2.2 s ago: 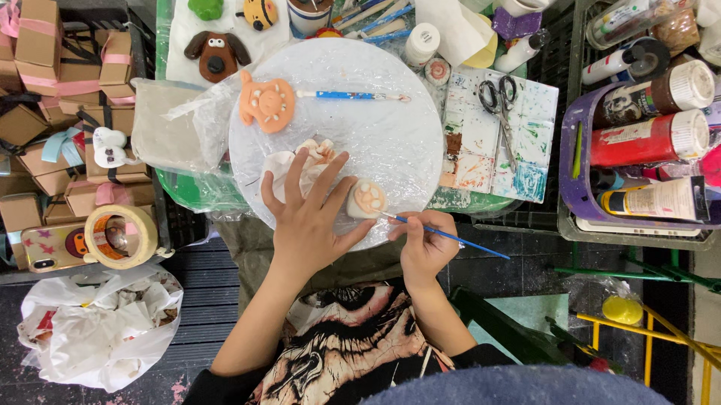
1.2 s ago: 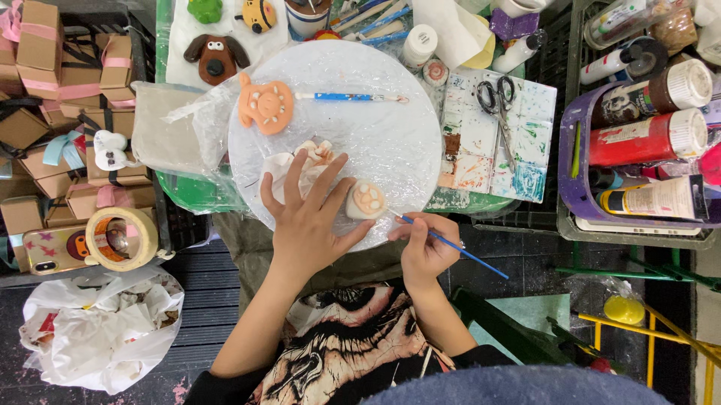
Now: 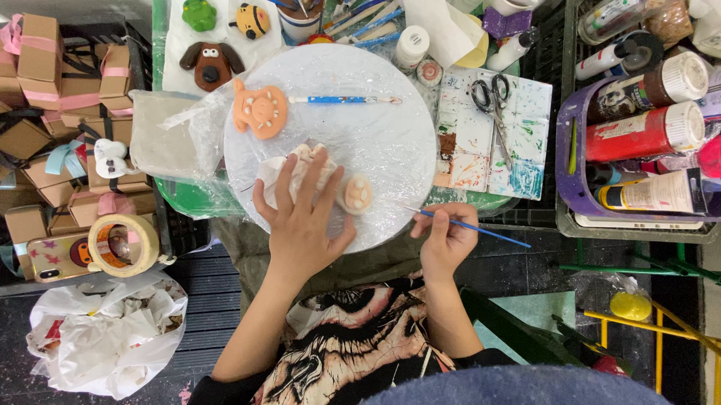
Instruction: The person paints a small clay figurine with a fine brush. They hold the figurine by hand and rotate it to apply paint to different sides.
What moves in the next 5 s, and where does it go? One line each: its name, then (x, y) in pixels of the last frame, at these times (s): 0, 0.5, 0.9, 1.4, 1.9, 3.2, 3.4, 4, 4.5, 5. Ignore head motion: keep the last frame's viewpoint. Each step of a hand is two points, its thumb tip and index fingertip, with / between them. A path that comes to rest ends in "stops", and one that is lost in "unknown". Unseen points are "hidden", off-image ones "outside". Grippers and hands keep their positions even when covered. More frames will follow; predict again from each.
small white and peach clay figurine: (357, 194) (356, 188) (346, 197) (347, 199) (349, 199) (313, 199) (314, 200) (316, 202) stops
fine blue-handled paintbrush: (467, 226) (474, 223) (480, 225) (439, 216) (444, 213) (503, 199) (501, 200) (509, 207) (435, 221) (411, 185)
left hand: (346, 215)/(336, 176) (363, 208)/(333, 177) (352, 213)/(331, 187) (351, 213)/(331, 187) (354, 215)/(333, 187) (325, 226)/(309, 175) (325, 227)/(311, 175) (325, 228)/(313, 177) (320, 231)/(321, 190) (318, 231)/(317, 186)
right hand: (441, 210)/(439, 210) (458, 205)/(455, 204) (458, 208)/(455, 207) (413, 205)/(413, 205) (416, 197)/(415, 199) (485, 185)/(481, 188) (484, 185)/(480, 190) (499, 194)/(485, 199) (415, 218)/(409, 214) (388, 189)/(378, 195)

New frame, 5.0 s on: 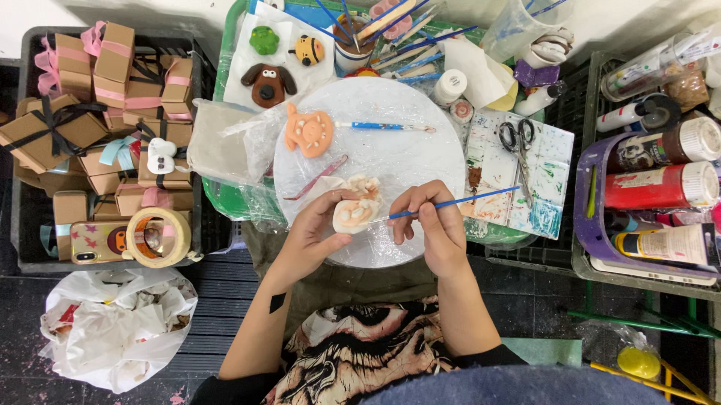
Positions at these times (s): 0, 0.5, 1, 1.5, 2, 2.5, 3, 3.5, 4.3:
fine blue-handled paintbrush: (448, 204) (451, 200) (451, 203) (451, 205) (452, 205) (461, 202) (463, 207) (455, 207) (470, 211)
left hand: (354, 237)/(356, 195) (354, 237)/(354, 194) (356, 239)/(355, 194) (357, 240)/(354, 195) (361, 242)/(357, 197) (364, 246)/(357, 198) (367, 248)/(357, 202) (367, 248)/(355, 205) (375, 248)/(357, 203)
right hand: (427, 205)/(415, 210) (434, 200)/(422, 205) (433, 202)/(423, 205) (432, 207)/(421, 209) (433, 207)/(422, 213) (440, 201)/(431, 206) (442, 207)/(430, 212) (439, 209)/(429, 214) (447, 210)/(437, 214)

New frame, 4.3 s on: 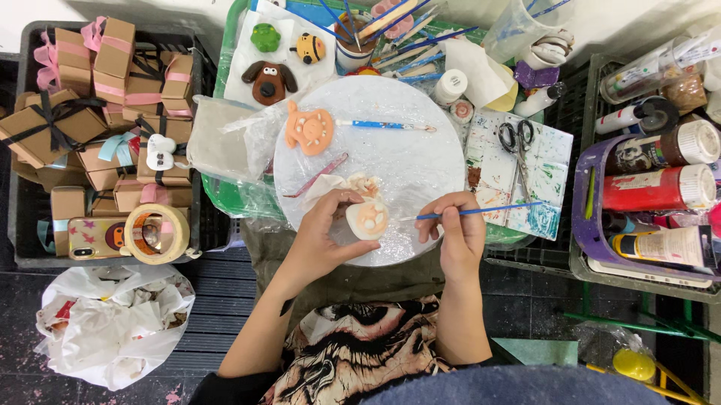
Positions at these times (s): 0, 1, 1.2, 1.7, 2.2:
fine blue-handled paintbrush: (473, 211) (466, 247) (456, 263) (460, 260) (462, 262)
left hand: (377, 246)/(360, 200) (388, 238)/(358, 199) stops
right hand: (450, 209)/(440, 213) (442, 240)/(435, 234) (425, 248)/(424, 240) (432, 245)/(431, 237) (432, 246)/(430, 238)

